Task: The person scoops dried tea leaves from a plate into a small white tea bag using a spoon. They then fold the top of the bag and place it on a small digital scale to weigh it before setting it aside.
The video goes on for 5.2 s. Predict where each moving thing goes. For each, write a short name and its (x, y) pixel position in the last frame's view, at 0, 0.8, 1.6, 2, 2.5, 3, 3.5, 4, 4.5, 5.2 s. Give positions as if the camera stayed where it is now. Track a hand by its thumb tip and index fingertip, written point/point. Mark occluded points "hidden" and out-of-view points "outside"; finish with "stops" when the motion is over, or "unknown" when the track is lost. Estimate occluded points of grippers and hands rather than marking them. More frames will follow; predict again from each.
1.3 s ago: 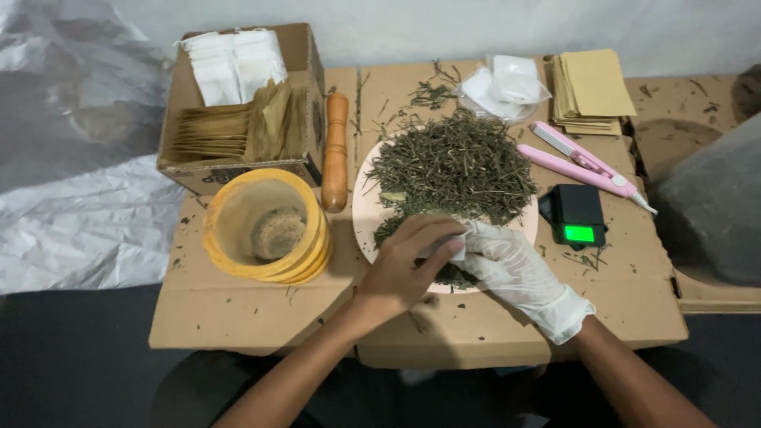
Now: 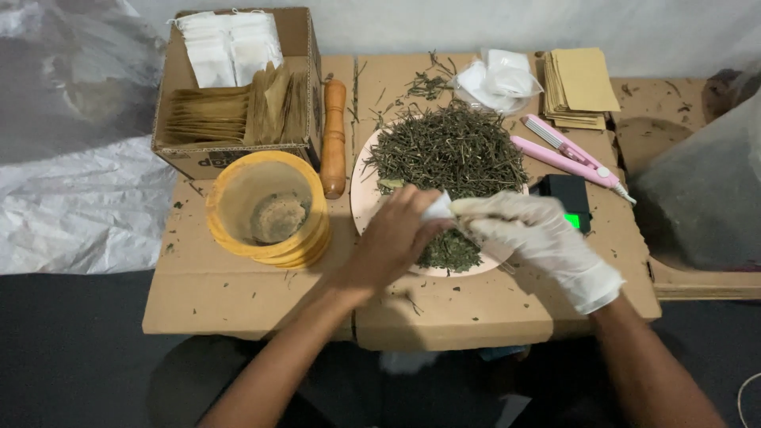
small white tea bag: (438, 209) (413, 211) (412, 212) (415, 214) (417, 217) (416, 215) (419, 218) (419, 218) (421, 220) (435, 228)
clear plastic spoon: hidden (467, 207) (488, 167) (481, 214) (493, 204) (481, 214) (499, 218) (488, 218) (487, 202) (464, 219)
left hand: (447, 225)/(445, 202) (422, 227)/(416, 195) (425, 232)/(416, 191) (425, 230)/(417, 197) (428, 231)/(421, 198) (426, 232)/(420, 198) (430, 239)/(425, 203) (429, 239)/(423, 204) (432, 235)/(424, 201) (450, 254)/(442, 213)
right hand: (467, 226)/(457, 210) (495, 224)/(505, 229) (515, 203)/(506, 184) (528, 221)/(514, 206) (524, 216)/(513, 204) (522, 229)/(509, 217) (532, 207)/(531, 222) (520, 198)/(509, 206) (533, 188)/(523, 187) (484, 210)/(479, 206)

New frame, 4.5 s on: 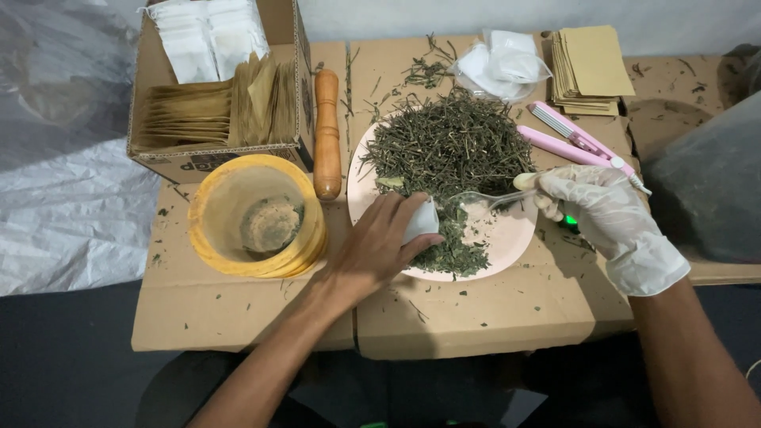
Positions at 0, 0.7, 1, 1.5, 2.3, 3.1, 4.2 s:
small white tea bag: (423, 221) (438, 228) (435, 218) (425, 212) stops
clear plastic spoon: (493, 199) (470, 219) (461, 218) (499, 190) (505, 207) (489, 246) (503, 209)
left hand: (436, 239)/(426, 200) (456, 257)/(445, 212) (445, 239)/(434, 194) (434, 230)/(425, 190) (427, 229)/(422, 192) (429, 233)/(422, 192) (434, 237)/(424, 198)
right hand: (543, 183)/(531, 181) (491, 209)/(486, 205) (489, 234)/(477, 226) (568, 165)/(534, 175) (548, 174)/(530, 190) (525, 202)/(504, 220) (543, 168)/(519, 186)

